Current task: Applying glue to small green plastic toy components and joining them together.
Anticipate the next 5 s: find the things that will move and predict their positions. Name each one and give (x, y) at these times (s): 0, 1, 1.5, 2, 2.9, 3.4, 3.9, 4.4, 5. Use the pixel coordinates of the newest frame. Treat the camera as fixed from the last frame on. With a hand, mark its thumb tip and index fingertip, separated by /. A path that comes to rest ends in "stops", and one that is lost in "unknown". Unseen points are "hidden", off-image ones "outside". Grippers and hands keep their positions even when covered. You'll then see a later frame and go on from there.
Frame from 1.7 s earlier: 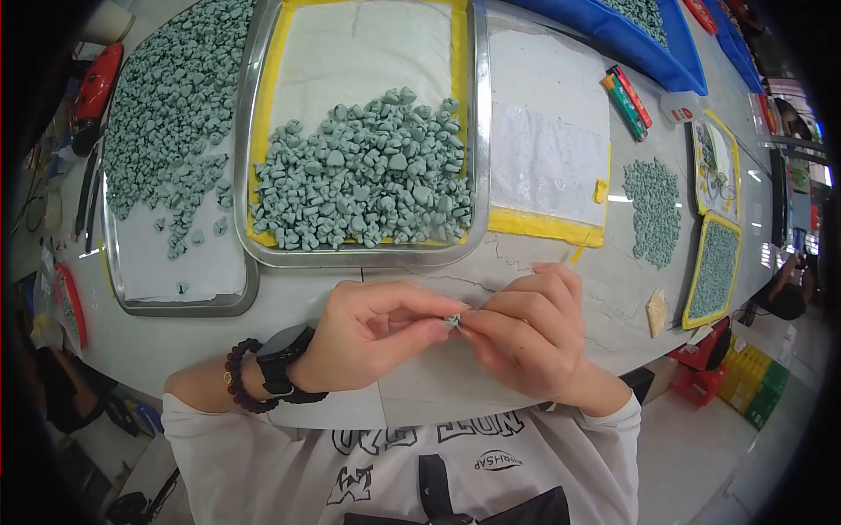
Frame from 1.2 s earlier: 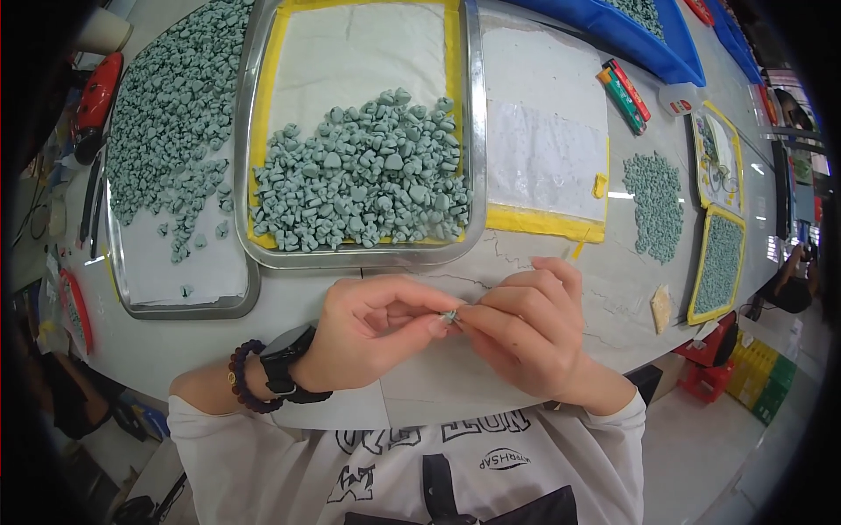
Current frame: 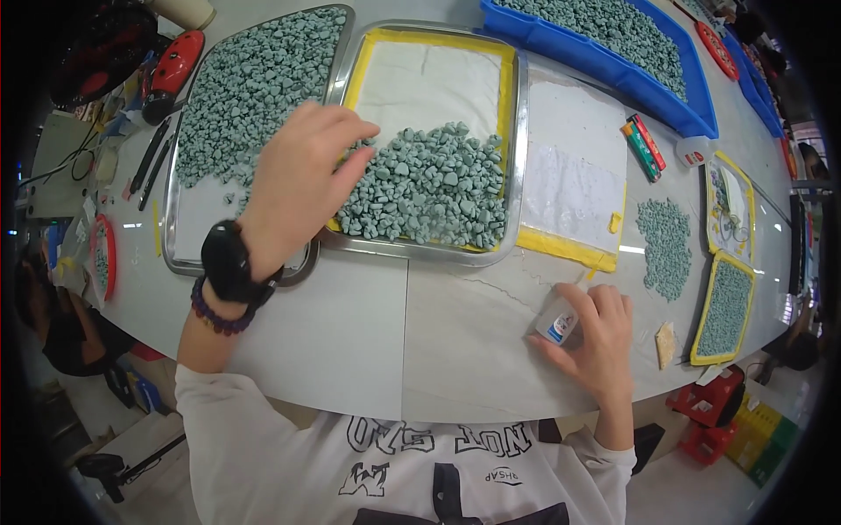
glue bottle with yellow needle tip: (559, 322) (532, 383) (530, 381) (533, 381) (571, 348) (546, 324) (554, 284) stops
left hand: (357, 143)/(369, 130) (452, 330)/(470, 305) stops
right hand: (540, 343)/(569, 290) (496, 423)/(494, 363) (496, 410)/(488, 362) (498, 407)/(490, 362) (549, 384)/(530, 341) (552, 307)/(548, 283) (667, 290)/(671, 279) (584, 328)/(588, 318) (494, 335)/(487, 319)

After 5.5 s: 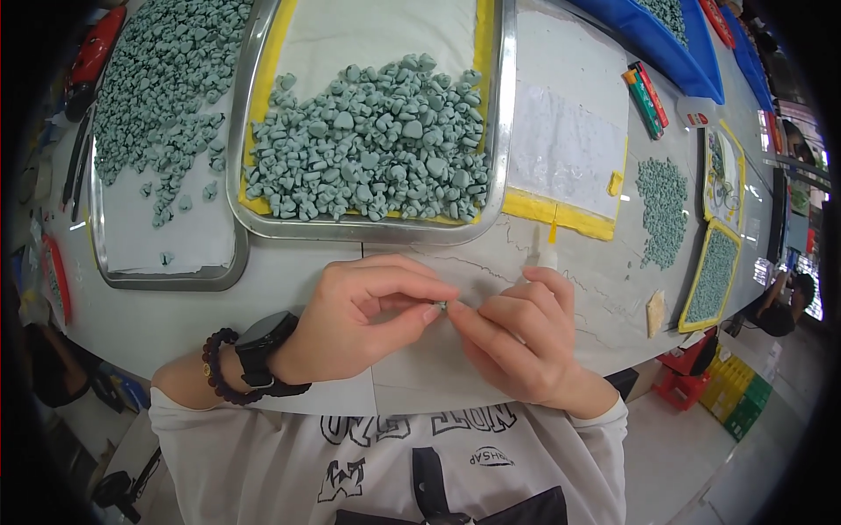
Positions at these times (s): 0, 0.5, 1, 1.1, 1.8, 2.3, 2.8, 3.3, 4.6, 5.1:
glue bottle with yellow needle tip: (549, 259) (549, 259) (549, 259) (549, 259) (549, 259) (549, 259) (549, 259) (549, 259) (560, 288) (566, 273)
small green plastic toy piece: (442, 306) (448, 315) (449, 316) (449, 318) (446, 325) (446, 323) (446, 322) (444, 324) (431, 322) (432, 323)
left hand: (424, 316)/(453, 291) (419, 320)/(447, 308) (422, 319)/(447, 309) (422, 322)/(446, 309) (418, 325)/(443, 319) (415, 329)/(439, 324) (414, 326)/(439, 319) stops
right hand: (472, 323)/(462, 313) (469, 321)/(468, 312) (469, 323)/(468, 314) (468, 325)/(467, 316) (468, 329)/(468, 317) (463, 335)/(465, 322) (464, 328)/(466, 319) (465, 327)/(468, 317) (560, 283)/(562, 240) (569, 265)/(561, 224)

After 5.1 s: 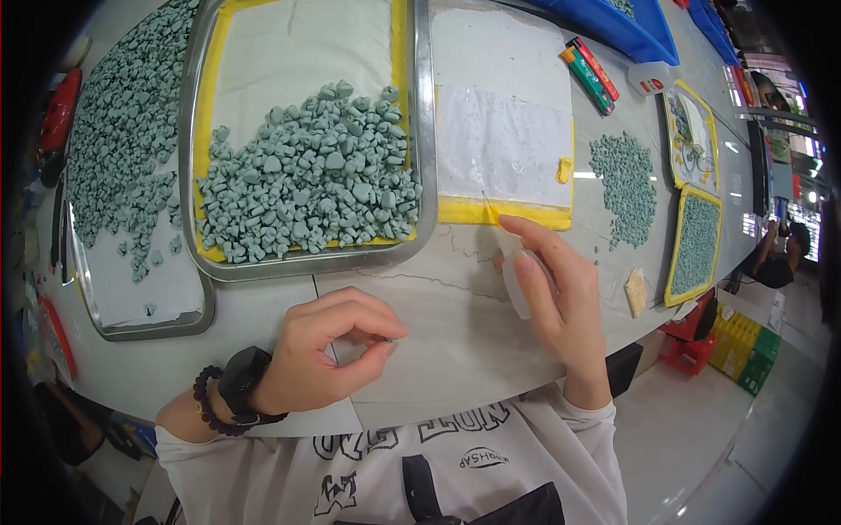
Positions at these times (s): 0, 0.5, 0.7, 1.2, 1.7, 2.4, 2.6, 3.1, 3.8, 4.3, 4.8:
glue bottle with yellow needle tip: (518, 273) (514, 274) (539, 282) (552, 284) (593, 314) (585, 372) (561, 383) (556, 374) (573, 224) (563, 227) (559, 226)
small green plastic toy piece: (392, 340) (392, 340) (393, 340) (389, 334) (388, 335) (388, 341) (387, 343) (389, 342) (386, 341) (387, 341) (387, 403)
right hand: (523, 263)/(509, 223) (522, 261)/(511, 221) (529, 278)/(528, 241) (541, 301)/(574, 246) (584, 331)/(590, 277) (529, 371)/(576, 334) (507, 369)/(562, 351) (512, 355)/(561, 334) (562, 218)/(574, 212) (556, 217)/(567, 213) (550, 221)/(561, 214)

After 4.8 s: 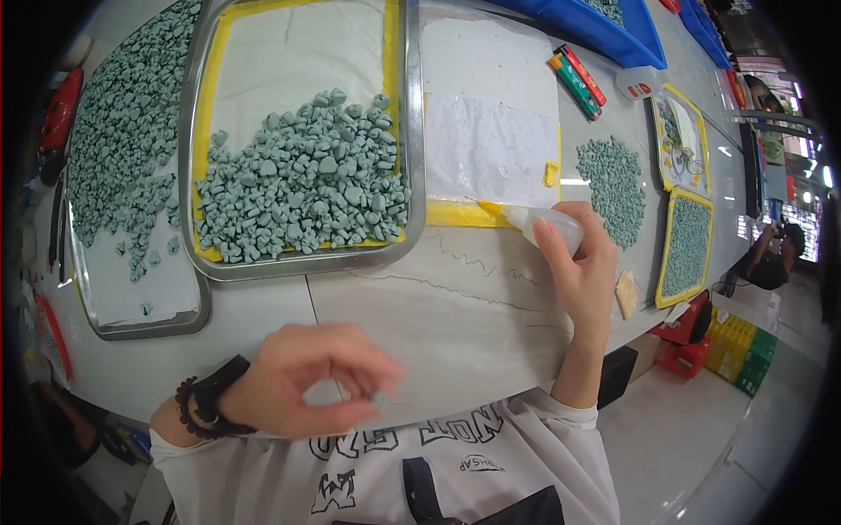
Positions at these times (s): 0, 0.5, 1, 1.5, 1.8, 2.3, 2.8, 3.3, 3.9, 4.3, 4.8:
glue bottle with yellow needle tip: (549, 228) (582, 246) (556, 263) (471, 432) (465, 436) (475, 409) (478, 398) (458, 396) (453, 387) (441, 345) (416, 335)
left hand: (363, 416)/(391, 393) outside (186, 288)/(177, 258) (420, 438)/(433, 401) (439, 415)/(450, 394) (425, 420)/(446, 371) (417, 402)/(435, 366) (425, 383)/(422, 357) (425, 373)/(438, 332) (451, 376)/(466, 294) (427, 358)/(447, 316)
right hand: (540, 223)/(551, 217) (597, 243)/(583, 220) (552, 279)/(552, 241) (417, 431)/(460, 406) (406, 418)/(464, 409) (412, 393)/(476, 390) (438, 432)/(471, 358) (424, 427)/(434, 354) (403, 397)/(443, 337) (408, 368)/(452, 306) (435, 381)/(447, 303)

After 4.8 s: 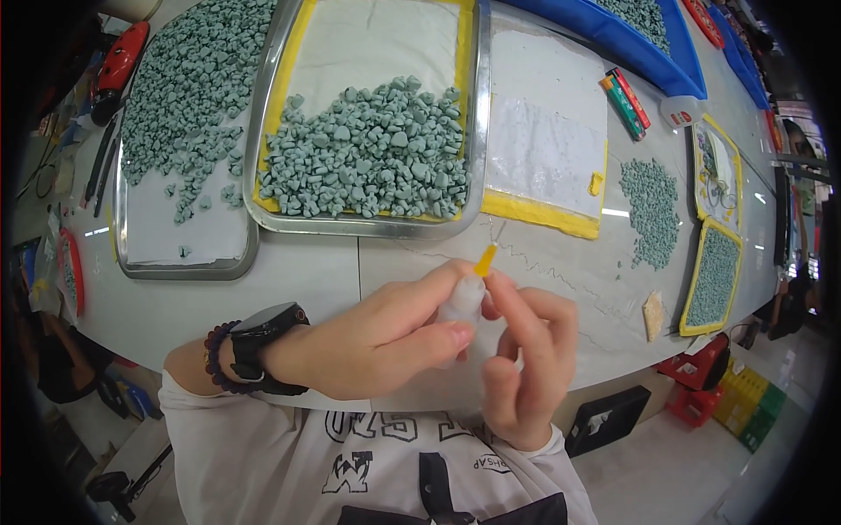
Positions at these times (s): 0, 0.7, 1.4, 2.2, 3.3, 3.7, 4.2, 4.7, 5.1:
glue bottle with yellow needle tip: (460, 308) (453, 401) (456, 386) (461, 397) (465, 372) (460, 374) (457, 347) (462, 311) (477, 318)
left hand: (470, 329)/(491, 297) (455, 415)/(482, 434) (485, 427)/(481, 402) (471, 414)/(497, 374) (478, 395)/(497, 330) (477, 400)/(503, 345) (479, 395)/(482, 359) (486, 355)/(489, 291) (484, 373)/(499, 292)
right hand: (472, 355)/(495, 281) (522, 387)/(473, 369) (534, 379)/(475, 370) (561, 415)/(476, 411) (558, 372)/(477, 359) (563, 358)/(479, 325) (637, 492)/(654, 432) outside outside

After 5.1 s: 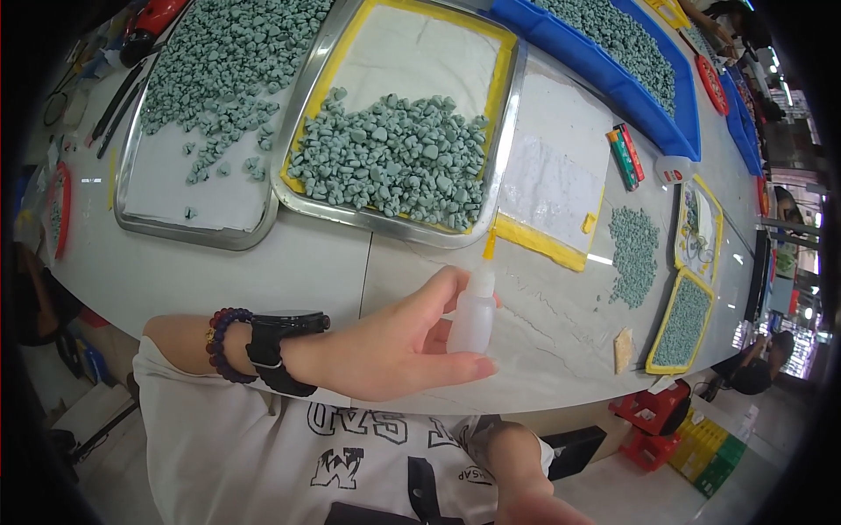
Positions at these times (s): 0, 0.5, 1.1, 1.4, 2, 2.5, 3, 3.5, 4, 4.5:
glue bottle with yellow needle tip: (473, 319) (473, 330) (584, 407) (590, 381) (508, 398) (503, 393) (504, 394) (506, 395) (534, 390) (547, 320)
small green plastic toy piece: hidden hidden hidden (400, 92) (425, 318) (436, 328) (435, 329) (435, 328) (427, 325) (422, 321)
left hand: (475, 370)/(495, 299) (479, 388)/(491, 317) (389, 85)/(400, 67) (372, 109)/(398, 98) (413, 329)/(432, 305) (420, 344)/(442, 317) (423, 346)/(444, 318) (419, 346)/(440, 316) (413, 343)/(434, 315) (409, 334)/(426, 308)
right hand: outside (460, 398)/(528, 364) (573, 430)/(588, 382) (599, 407)/(587, 359) (510, 439)/(486, 366) (505, 423)/(477, 362) unknown

